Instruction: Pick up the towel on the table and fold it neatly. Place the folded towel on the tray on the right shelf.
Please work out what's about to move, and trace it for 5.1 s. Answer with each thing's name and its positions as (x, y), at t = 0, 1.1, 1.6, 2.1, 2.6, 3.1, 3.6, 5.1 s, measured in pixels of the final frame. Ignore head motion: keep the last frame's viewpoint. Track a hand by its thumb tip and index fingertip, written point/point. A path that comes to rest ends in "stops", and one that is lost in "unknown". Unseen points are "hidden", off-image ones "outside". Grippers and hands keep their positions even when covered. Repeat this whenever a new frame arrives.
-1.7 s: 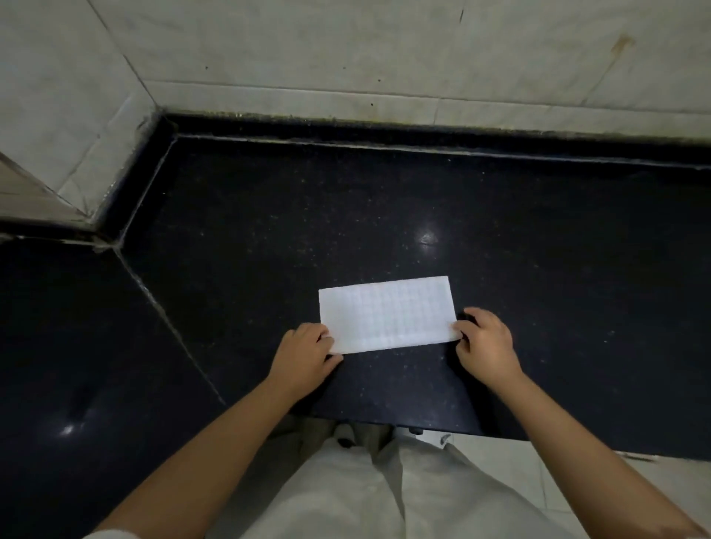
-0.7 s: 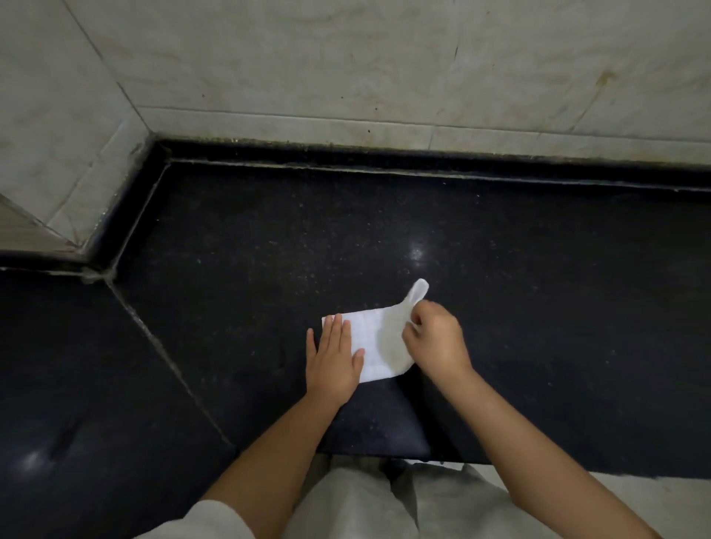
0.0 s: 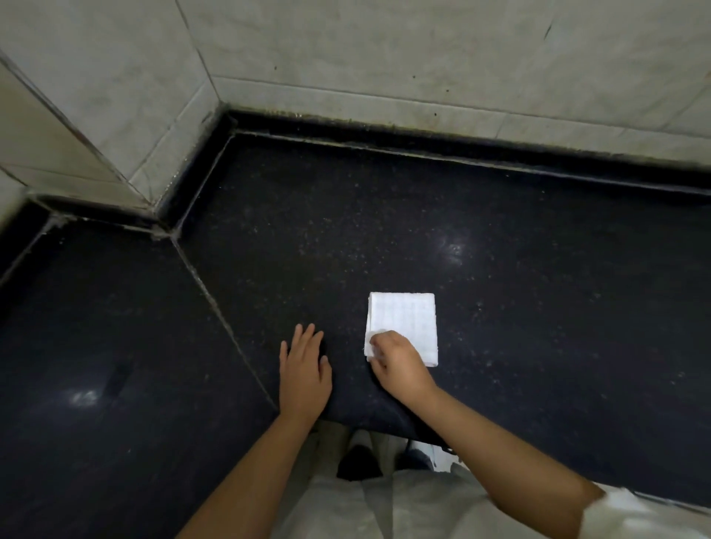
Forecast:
white towel: (403, 326) outside hidden hidden hidden hidden hidden hidden
left hand: (319, 350)/(316, 324) (653, 441)/(629, 435) outside unknown
right hand: (377, 351)/(373, 345) outside unknown

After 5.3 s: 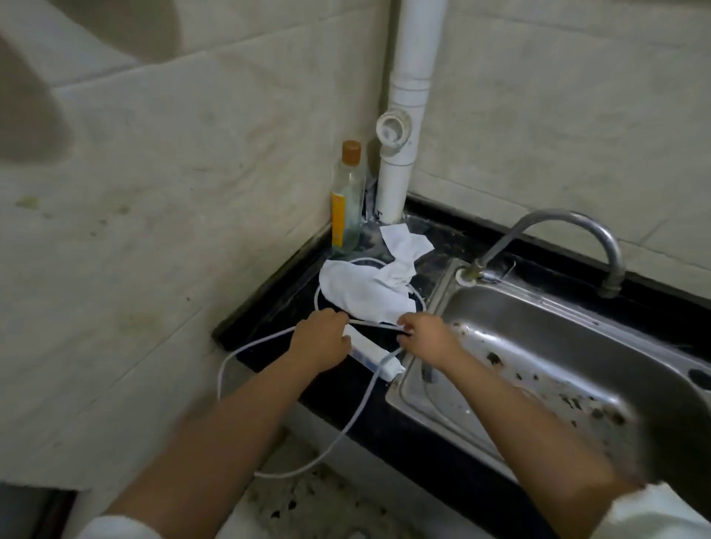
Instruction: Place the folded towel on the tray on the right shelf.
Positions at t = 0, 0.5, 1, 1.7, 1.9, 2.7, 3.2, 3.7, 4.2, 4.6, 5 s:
white towel: (403, 252) (400, 251) (472, 295) hidden hidden hidden hidden hidden hidden hidden hidden
left hand: (347, 332)/(343, 318) (335, 310)/(334, 298) (450, 288)/(446, 289) unknown
right hand: (401, 336)/(399, 324) (408, 275)/(400, 268) (500, 289)/(493, 286) unknown

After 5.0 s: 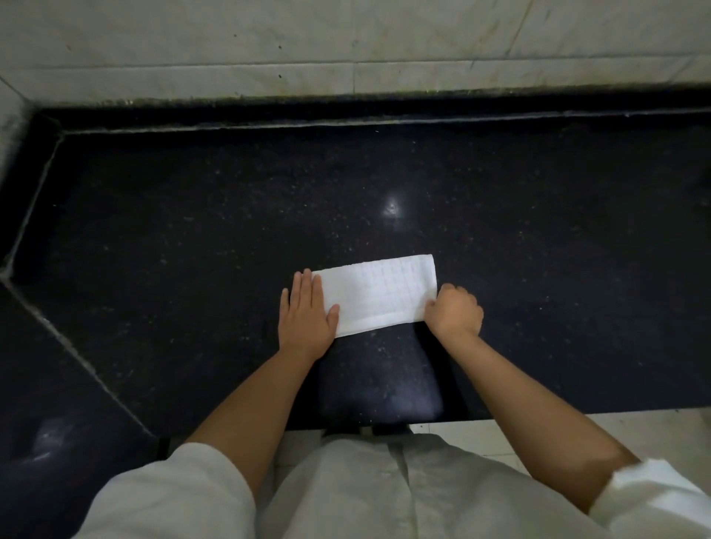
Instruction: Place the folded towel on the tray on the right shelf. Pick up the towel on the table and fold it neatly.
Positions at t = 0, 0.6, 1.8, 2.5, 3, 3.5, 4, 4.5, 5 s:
white towel: (375, 295) (323, 298) (457, 341) outside outside outside outside hidden hidden
left hand: (332, 301)/(310, 269) (241, 325)/(220, 298) (413, 344)/(410, 340) outside outside outside outside outside unknown
right hand: (438, 300)/(441, 301) (307, 316)/(310, 323) (485, 344)/(469, 332) outside outside outside outside outside unknown

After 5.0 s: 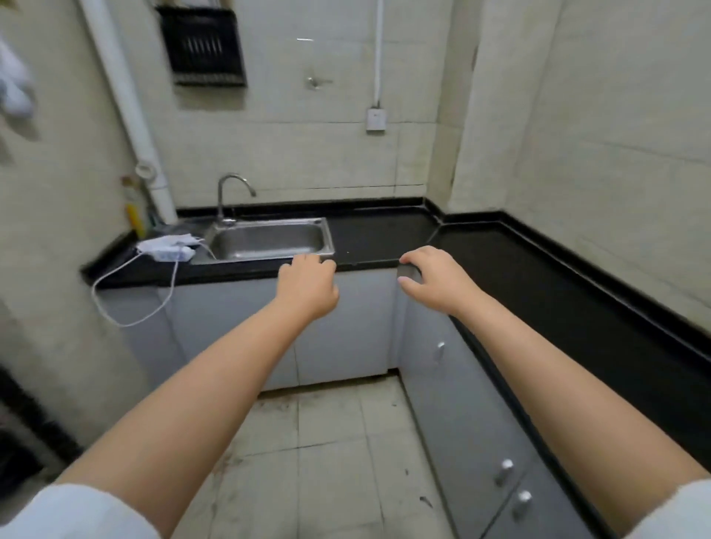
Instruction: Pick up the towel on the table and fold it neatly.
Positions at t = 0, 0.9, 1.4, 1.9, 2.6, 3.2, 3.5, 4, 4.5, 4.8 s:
white towel: (167, 243) (167, 243) (157, 239) (158, 235) (269, 222) (462, 213) (488, 245) (466, 277) (476, 280) (486, 298)
left hand: (330, 279)/(325, 268) (139, 219)/(133, 218) (134, 231)/(131, 232) (163, 236)/(152, 231) (277, 198)/(273, 203) (448, 205)/(451, 205) (476, 235)/(470, 241) (461, 265)/(457, 258) (469, 266)/(468, 264) (474, 275)/(485, 278)
right hand: (398, 278)/(398, 259) (188, 208)/(189, 208) (172, 239)/(169, 237) (173, 228)/(171, 232) (287, 193)/(286, 195) (481, 199)/(481, 203) (488, 247)/(484, 253) (477, 276)/(476, 280) (495, 276)/(490, 278) (498, 303)/(503, 310)

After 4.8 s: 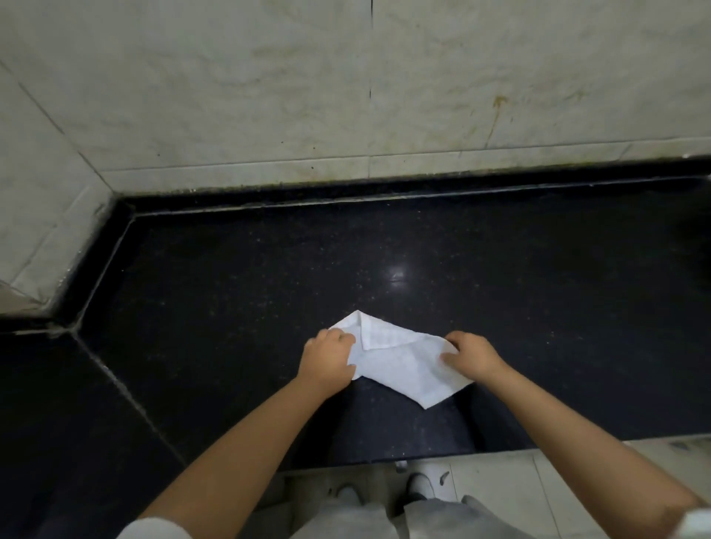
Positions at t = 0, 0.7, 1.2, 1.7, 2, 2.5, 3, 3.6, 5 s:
white towel: (400, 358) (401, 347) (383, 289) (397, 377) (396, 379) (388, 346) (377, 345) (373, 344) (335, 354)
left hand: (351, 356)/(351, 334) (354, 306)/(355, 312) (318, 317)/(314, 317) (329, 351)/(326, 353) (338, 348)/(334, 351) (324, 326)/(321, 330) (322, 387)/(318, 375) (325, 360)/(310, 333) (304, 400)/(305, 385)
right hand: (445, 354)/(444, 348) (478, 335)/(469, 336) (449, 314)/(449, 315) (456, 339)/(448, 342) (456, 341)/(450, 347) (453, 312)/(447, 309) (449, 364)/(449, 350) (435, 346)/(431, 344) (389, 395)/(370, 380)

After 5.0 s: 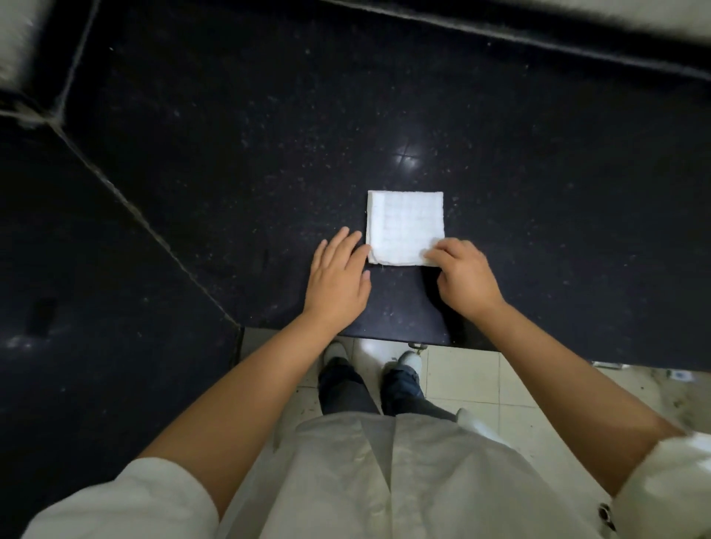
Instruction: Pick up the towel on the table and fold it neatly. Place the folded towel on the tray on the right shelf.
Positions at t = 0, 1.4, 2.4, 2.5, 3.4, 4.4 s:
white towel: (405, 228) outside outside outside outside outside
left hand: (363, 271)/(360, 255) outside outside outside outside outside
right hand: (452, 284)/(432, 264) outside outside outside outside outside

